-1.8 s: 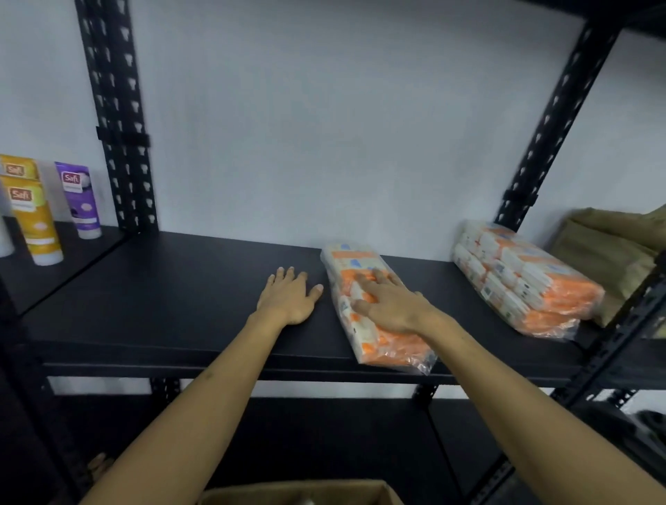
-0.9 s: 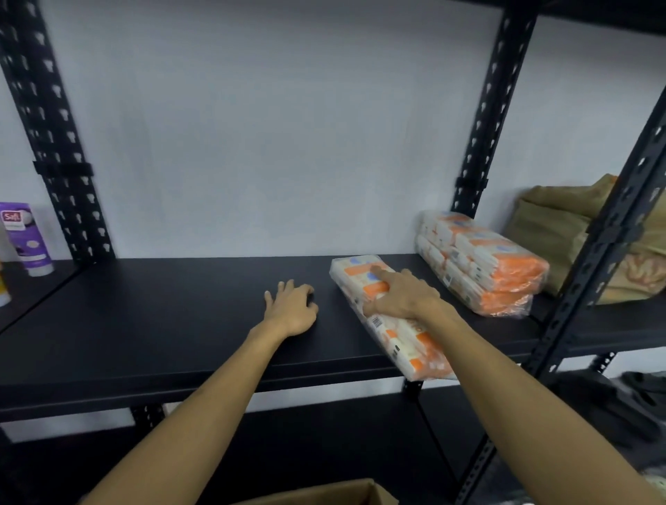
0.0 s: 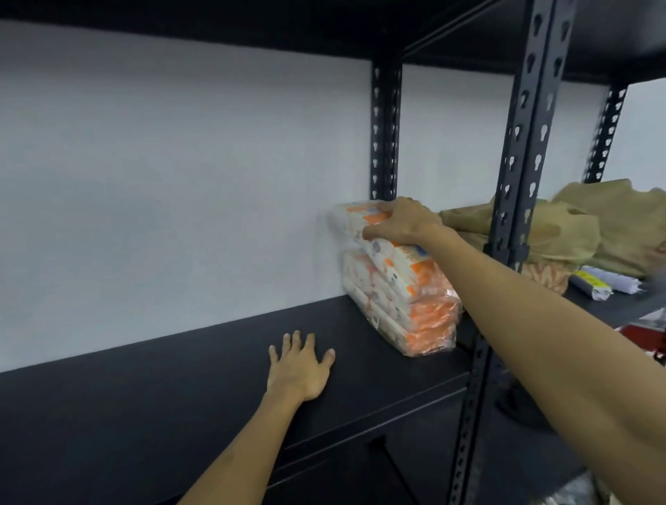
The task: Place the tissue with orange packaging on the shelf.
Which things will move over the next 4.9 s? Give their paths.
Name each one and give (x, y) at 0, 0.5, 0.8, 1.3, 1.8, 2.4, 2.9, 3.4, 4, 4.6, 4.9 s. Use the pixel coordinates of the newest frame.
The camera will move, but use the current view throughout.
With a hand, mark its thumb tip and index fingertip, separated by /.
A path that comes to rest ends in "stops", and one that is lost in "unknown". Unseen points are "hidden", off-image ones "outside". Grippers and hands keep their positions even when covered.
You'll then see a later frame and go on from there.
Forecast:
orange and white tissue multipack: (398, 250) (394, 262) (397, 261) (402, 258) (401, 256) (389, 262) stops
left hand: (331, 347)/(309, 331) (331, 348)/(311, 329) (330, 348)/(310, 329) (330, 348)/(311, 330) (327, 351)/(316, 342) (297, 483)/(294, 435) outside outside outside outside outside/(151, 465)
right hand: (362, 233)/(375, 211) (367, 258)/(371, 239) (357, 231)/(379, 208) (405, 293)/(433, 258) (408, 296)/(433, 256) (359, 421)/(366, 396) outside outside outside outside outside/(249, 460)

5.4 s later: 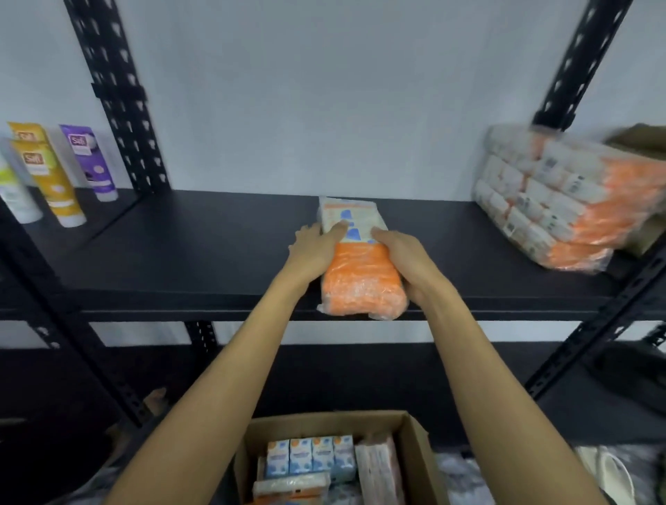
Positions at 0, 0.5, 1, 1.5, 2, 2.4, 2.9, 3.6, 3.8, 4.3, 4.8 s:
orange and white tissue multipack: (358, 258) (357, 258) (354, 258) (357, 258) (359, 257) (361, 255) (355, 248) (461, 254) (469, 248) (533, 102) (590, 106)
left hand: (349, 215)/(341, 225) (353, 232)/(341, 209) (345, 214)/(327, 210) (343, 216)/(332, 195) (319, 213)/(326, 228) (320, 217)/(323, 222) (328, 215)/(327, 227) (402, 236)/(383, 227) (412, 228)/(394, 213) (420, 234)/(390, 215) (419, 233)/(390, 213)
right hand: (372, 231)/(364, 239) (374, 235)/(364, 223) (378, 223)/(380, 218) (362, 209)/(365, 202) (327, 198)/(331, 193) (326, 202)/(326, 199) (329, 244)/(351, 215) (442, 259)/(466, 220) (455, 249)/(478, 219) (533, 93)/(551, 64) (589, 95)/(600, 73)

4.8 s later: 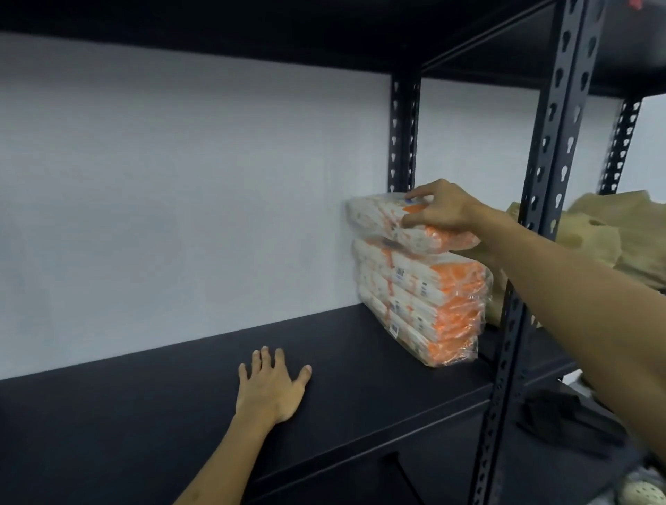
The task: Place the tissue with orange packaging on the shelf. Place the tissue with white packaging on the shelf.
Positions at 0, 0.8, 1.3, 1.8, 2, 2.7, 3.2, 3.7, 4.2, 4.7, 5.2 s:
left hand: (307, 364)/(277, 344) (308, 364)/(278, 346) (289, 366)/(292, 364) outside/(265, 491) outside outside outside outside outside outside outside
right hand: (402, 222)/(406, 202) (399, 214)/(403, 197) (330, 380)/(342, 359) (323, 501)/(344, 438) outside outside outside outside outside outside outside

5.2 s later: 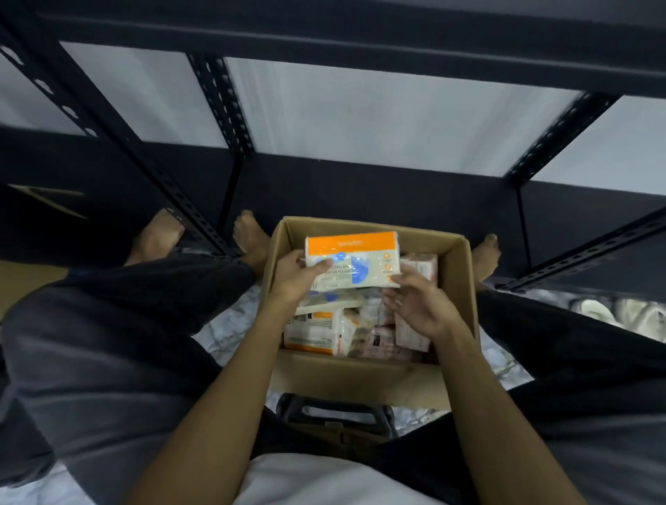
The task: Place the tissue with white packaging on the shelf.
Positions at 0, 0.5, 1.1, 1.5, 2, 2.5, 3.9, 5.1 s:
flat white tissue pack with orange stripe: (352, 261) outside outside outside outside outside outside outside
left hand: (331, 263)/(321, 259) outside outside outside outside outside outside outside
right hand: (393, 277)/(386, 265) (583, 67)/(605, 47) outside outside outside outside outside outside

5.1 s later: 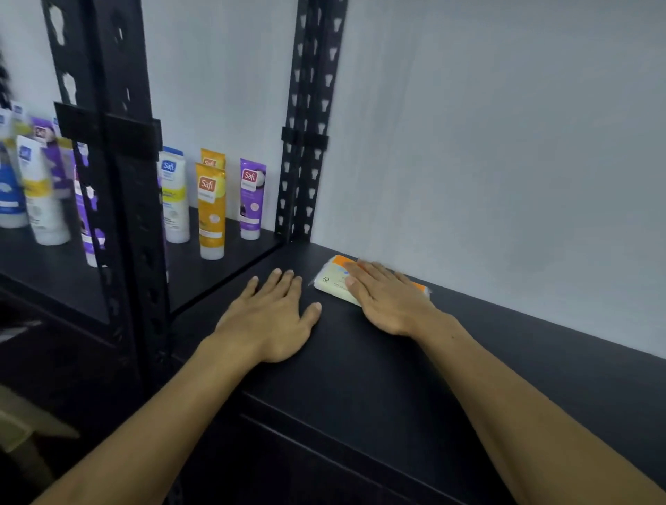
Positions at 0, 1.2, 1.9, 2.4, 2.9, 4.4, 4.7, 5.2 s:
flat white tissue pack with orange stripe: (366, 283) (317, 253) (327, 257) stops
left hand: (317, 302)/(298, 270) (317, 303)/(299, 273) (319, 306)/(297, 277) (370, 399)/(345, 351) outside outside outside outside
right hand: (351, 279)/(348, 261) (344, 221)/(342, 239) (421, 333)/(426, 316) (479, 458)/(470, 404) outside outside outside outside

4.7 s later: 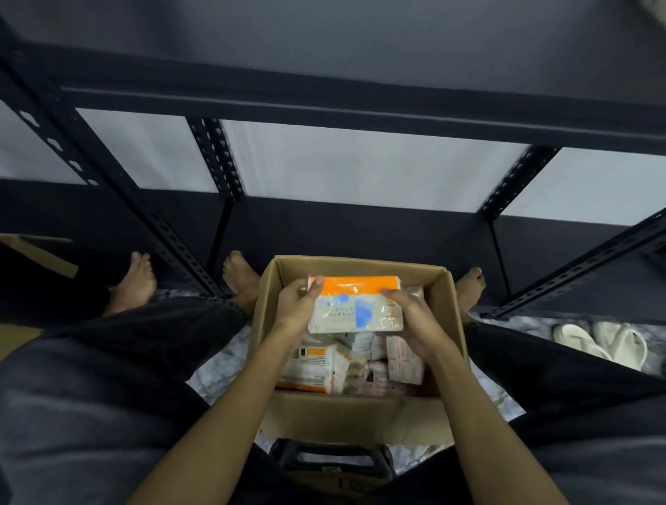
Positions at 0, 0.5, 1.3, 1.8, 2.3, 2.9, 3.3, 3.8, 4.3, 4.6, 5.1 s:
flat white tissue pack with orange stripe: (355, 304) (446, 95) outside outside outside outside outside outside outside outside outside
left hand: (321, 278)/(321, 288) (386, 86)/(361, 41) outside (406, 10)/(405, 4) (373, 14)/outside (414, 9)/outside (396, 17)/outside (385, 24)/outside outside outside outside
right hand: (381, 293)/(376, 295) (505, 106)/(521, 79) outside (425, 13)/(417, 1) (464, 20)/(459, 5) (416, 26)/outside (421, 26)/(413, 2) (442, 34)/(445, 9) (366, 28)/outside (298, 16)/outside outside

